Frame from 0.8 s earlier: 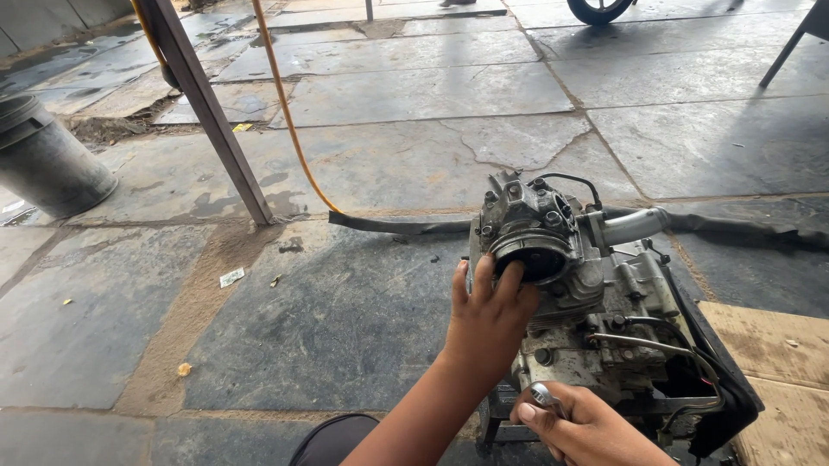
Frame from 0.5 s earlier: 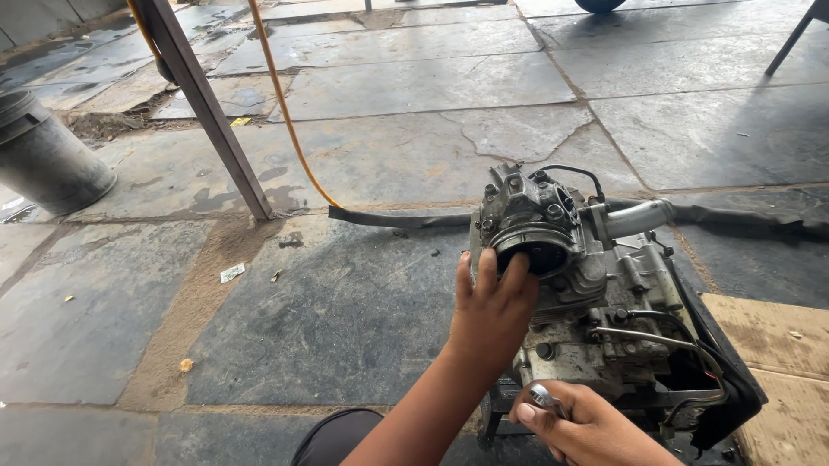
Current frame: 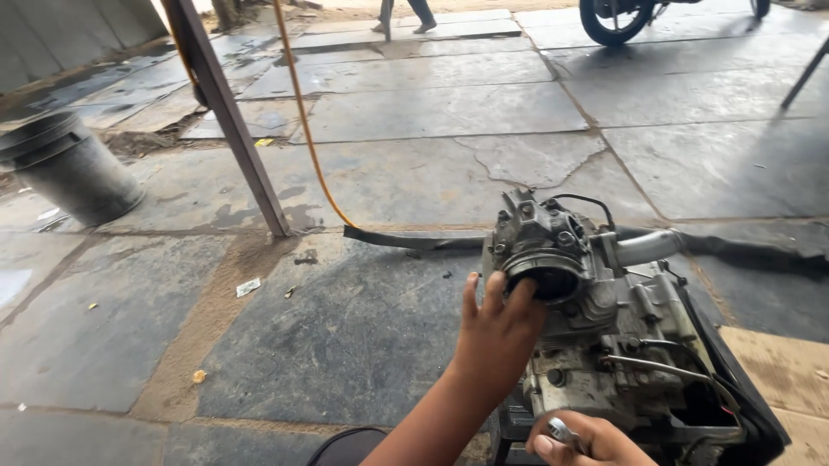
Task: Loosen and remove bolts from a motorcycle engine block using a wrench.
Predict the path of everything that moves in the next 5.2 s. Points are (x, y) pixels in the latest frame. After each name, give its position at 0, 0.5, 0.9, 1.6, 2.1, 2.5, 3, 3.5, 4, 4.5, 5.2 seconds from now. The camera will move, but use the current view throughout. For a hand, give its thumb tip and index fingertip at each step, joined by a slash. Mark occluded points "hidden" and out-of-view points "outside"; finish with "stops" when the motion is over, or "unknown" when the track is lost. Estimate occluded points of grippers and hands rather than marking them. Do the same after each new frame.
silver socket wrench: (570, 440) (573, 444) (571, 445) (578, 458) (576, 463) (613, 434) (614, 418) (619, 426) (618, 420) (621, 426) (604, 428)
left hand: (532, 325)/(534, 312) (528, 323)/(534, 314) (530, 324)/(539, 309) (526, 320)/(535, 308) (527, 319)/(539, 308) (541, 317)/(541, 304) (546, 330)/(533, 311) (538, 319)/(533, 300) (531, 321)/(533, 314) (534, 321)/(533, 306) (554, 316)/(539, 298)
right hand: (542, 435)/(539, 448) (544, 438)/(544, 453) (541, 440)/(541, 458) (542, 449)/outside (540, 451)/outside (560, 375)/(551, 397) (579, 354)/(561, 375) (583, 359)/(565, 380) (580, 360)/(563, 380) (579, 359)/(566, 383) (584, 351)/(561, 370)

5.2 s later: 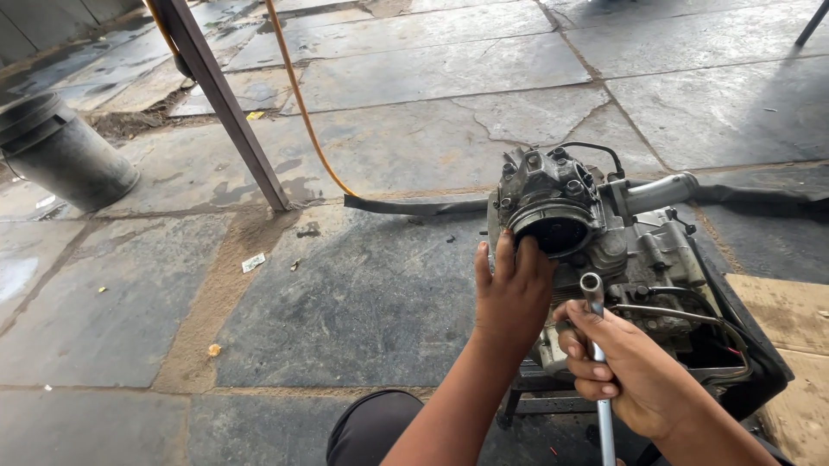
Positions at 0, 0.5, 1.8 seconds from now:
silver socket wrench: (601, 373) (619, 389) (620, 365)
left hand: (551, 270)/(536, 253) (525, 278)/(529, 268) (542, 319)/(532, 285)
right hand: (581, 301)/(558, 321) (589, 325)/(566, 345) (579, 318)/(561, 297)

